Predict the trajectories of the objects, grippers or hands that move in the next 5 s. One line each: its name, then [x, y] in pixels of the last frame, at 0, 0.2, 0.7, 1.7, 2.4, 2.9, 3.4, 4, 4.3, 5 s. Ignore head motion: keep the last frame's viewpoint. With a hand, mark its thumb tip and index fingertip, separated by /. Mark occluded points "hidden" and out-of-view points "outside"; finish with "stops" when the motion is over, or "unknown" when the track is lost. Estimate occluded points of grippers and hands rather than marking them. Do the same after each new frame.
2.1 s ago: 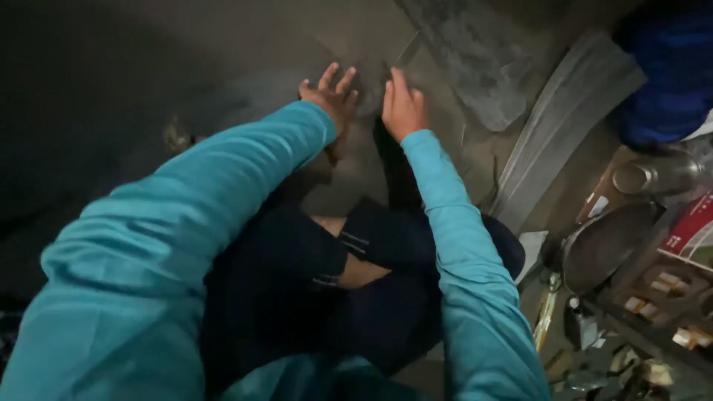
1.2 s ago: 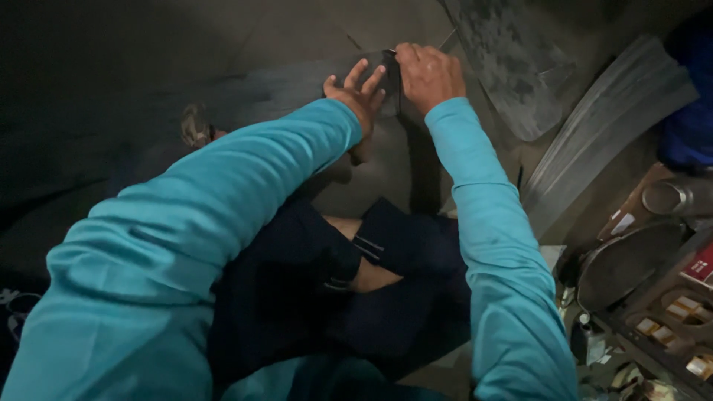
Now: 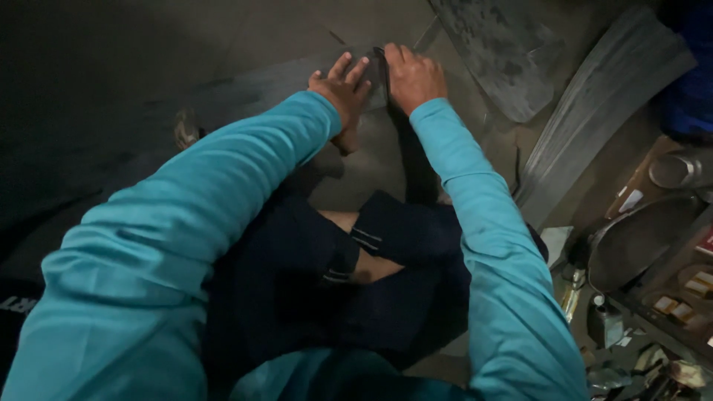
long dark grey flexible strip: [212, 100] [215, 97] [217, 100] [296, 142] [250, 147] [238, 146] [231, 143] [236, 145] [238, 138] [236, 134]
cutter blade with yellow grip: [382, 52] [385, 53] [387, 61] [404, 80] [373, 80] stops
left hand: [349, 150]/[370, 85] [346, 150]/[368, 83] [346, 158]/[367, 83] [377, 108]/[376, 92] [369, 206]/[372, 203] [354, 225]/[345, 212] [357, 216]/[351, 200] [362, 228]/[347, 229] [351, 233]/[352, 228] [363, 207]/[359, 202]
right hand: [397, 60]/[395, 51] [397, 65]/[396, 51] [396, 76]/[396, 66] [404, 89]/[393, 89] [386, 202]/[380, 207] [369, 229]/[367, 234] [378, 208]/[375, 217] [375, 221]/[373, 223] [372, 224]/[368, 225] [383, 207]/[376, 206]

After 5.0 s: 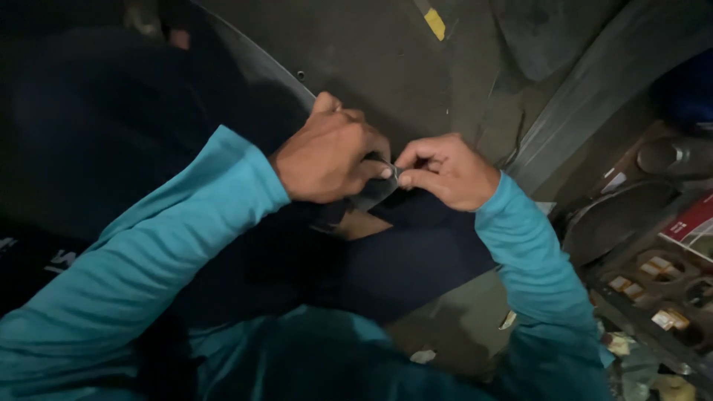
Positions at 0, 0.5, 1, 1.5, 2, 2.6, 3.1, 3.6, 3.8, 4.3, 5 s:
long dark grey flexible strip: [247, 53] [255, 57] [255, 58] [258, 52] [256, 57] [255, 52] [261, 56] [267, 60] [261, 69] [254, 60] [282, 71]
cutter blade with yellow grip: [430, 16] [430, 16] [430, 16] [430, 16] [430, 16] [430, 16] [430, 16] [430, 16] [430, 16] [421, 21] [425, 141]
left hand: [384, 176]/[380, 169] [380, 187]/[383, 181] [395, 179]/[391, 172] [403, 187]/[396, 168] [402, 169]/[392, 156] [396, 189]/[393, 180] [389, 205]/[387, 194] [384, 204]/[383, 201] [385, 225]/[389, 215] [397, 186]/[384, 159] [406, 191]/[391, 132]
right hand: [402, 177]/[394, 173] [397, 186]/[402, 179] [390, 201]/[411, 171] [421, 197]/[410, 178] [416, 170]/[419, 175] [425, 171]/[413, 177] [414, 205]/[434, 203] [478, 158]/[483, 156] [602, 94]/[609, 92] [418, 56]/[438, 35] [426, 131]/[415, 137]

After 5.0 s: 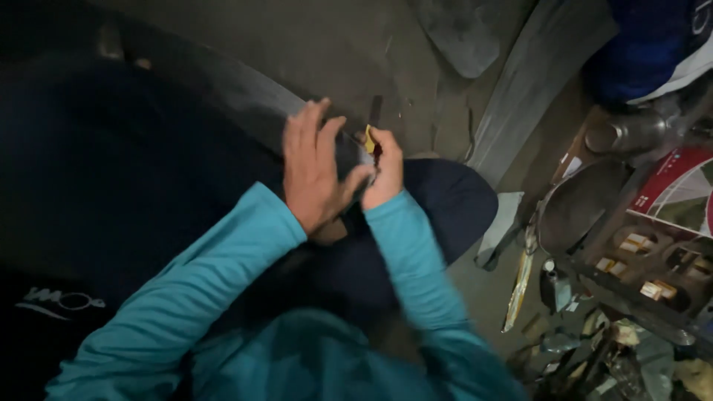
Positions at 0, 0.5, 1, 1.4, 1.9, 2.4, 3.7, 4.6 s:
long dark grey flexible strip: [234, 87] [264, 103] [272, 110] [270, 109] [279, 109] [287, 106] [294, 109] [278, 80]
cutter blade with yellow grip: [372, 125] [374, 112] [356, 116] [345, 120] [332, 123] hidden hidden [408, 163]
left hand: [369, 178]/[344, 127] [349, 192]/[348, 159] [356, 187]/[351, 159] [354, 182]/[351, 156] [359, 184]/[355, 156] [371, 196]/[370, 171] [371, 202]/[372, 180] [380, 218]/[385, 168]
right hand: [380, 126]/[371, 133] [399, 136]/[376, 126] [372, 175]/[381, 160] [361, 169]/[382, 159] [360, 164]/[380, 159] [385, 180]/[396, 174] [370, 189]/[390, 179] [410, 177]/[425, 178]

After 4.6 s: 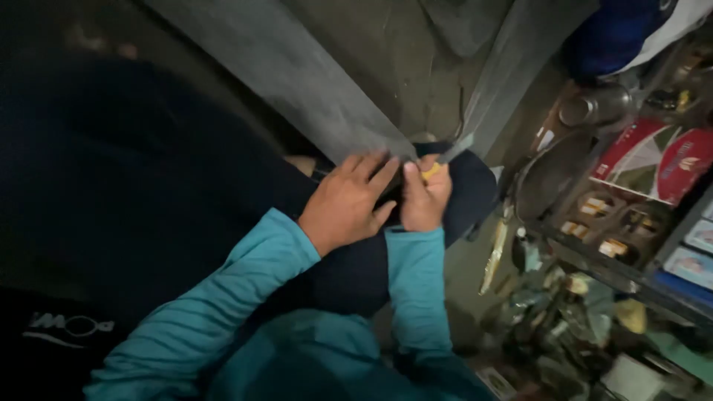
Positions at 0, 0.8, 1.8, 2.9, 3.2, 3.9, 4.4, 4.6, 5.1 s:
long dark grey flexible strip: [284, 72] outside outside outside [45, 96] [71, 92] [79, 93] [86, 93] [89, 89]
cutter blade with yellow grip: [447, 157] [502, 60] outside hidden hidden hidden outside outside hidden
left hand: [389, 207]/[394, 159] [443, 4]/outside outside outside outside outside outside stops
right hand: [409, 166]/[423, 167] [462, 57]/[472, 65] outside outside outside outside outside outside outside

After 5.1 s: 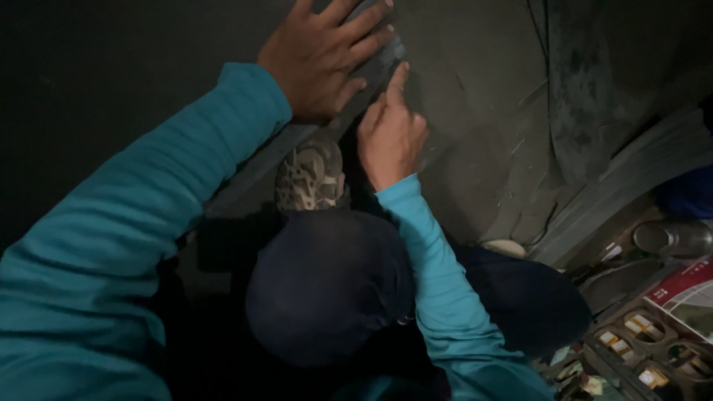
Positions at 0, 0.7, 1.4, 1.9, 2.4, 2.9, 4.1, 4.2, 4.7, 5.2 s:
long dark grey flexible strip: [267, 158] [263, 159] [269, 159] [353, 140] [449, 215] [395, 150] [385, 147] [383, 143] [373, 138] [397, 132]
left hand: [361, 79]/[384, 25] [359, 78]/[381, 26] [365, 78]/[391, 7] [443, 117]/[429, 83] [555, 221]/[540, 188] [568, 226]/[561, 188] [590, 220]/[582, 173] [590, 218]/[580, 173] [603, 184]/[591, 140] [588, 193]/[574, 158]
right hand: [382, 100]/[406, 66] [379, 100]/[403, 66] [379, 113]/[403, 79] [489, 174]/[480, 151] [532, 267]/[519, 253] [528, 263]/[519, 259] [557, 270]/[573, 279] [555, 268]/[567, 275] [522, 242]/[535, 244] [537, 233]/[537, 235]

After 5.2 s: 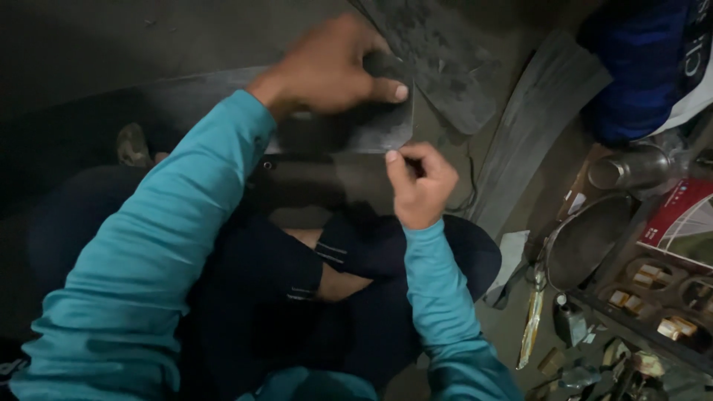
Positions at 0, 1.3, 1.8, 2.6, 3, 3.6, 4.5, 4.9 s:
long dark grey flexible strip: [200, 98] hidden hidden [69, 67] [50, 74] [65, 77] stops
cutter blade with yellow grip: hidden [313, 135] [313, 135] [313, 135] [281, 93] [228, 64] outside outside
right hand: [392, 151]/[397, 155] [368, 119]/[381, 78] [343, 56]/[351, 31] [306, 65]/[307, 52] [310, 111]/[329, 86] [307, 110]/[318, 108] [295, 56]/[259, 39] [288, 55]/[260, 44]

